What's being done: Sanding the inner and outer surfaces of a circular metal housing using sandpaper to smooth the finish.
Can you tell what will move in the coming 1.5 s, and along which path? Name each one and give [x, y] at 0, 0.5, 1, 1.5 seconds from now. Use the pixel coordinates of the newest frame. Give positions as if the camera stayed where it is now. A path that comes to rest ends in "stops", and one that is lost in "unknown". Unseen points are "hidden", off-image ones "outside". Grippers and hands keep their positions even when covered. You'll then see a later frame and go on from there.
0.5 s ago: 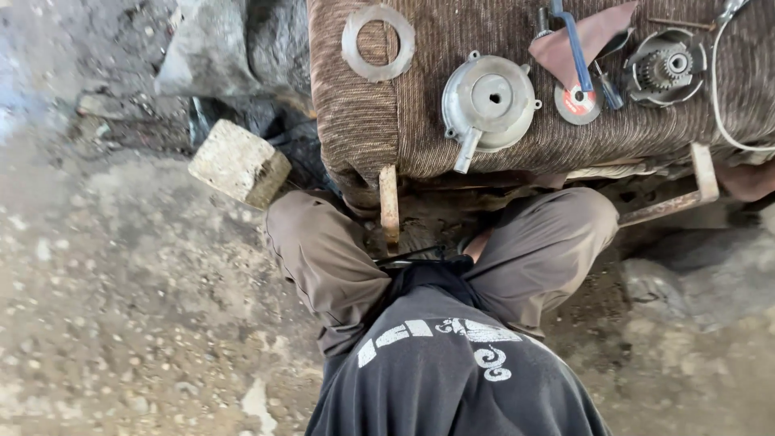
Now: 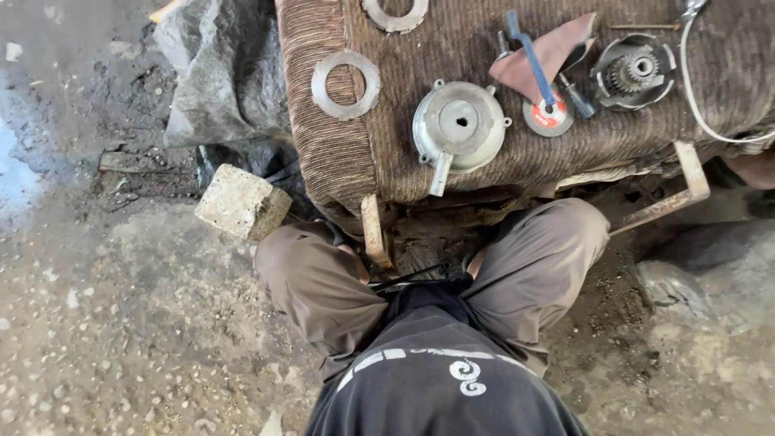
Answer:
blue metal hand tool: [532, 59] [532, 59] [535, 34] [505, 55]

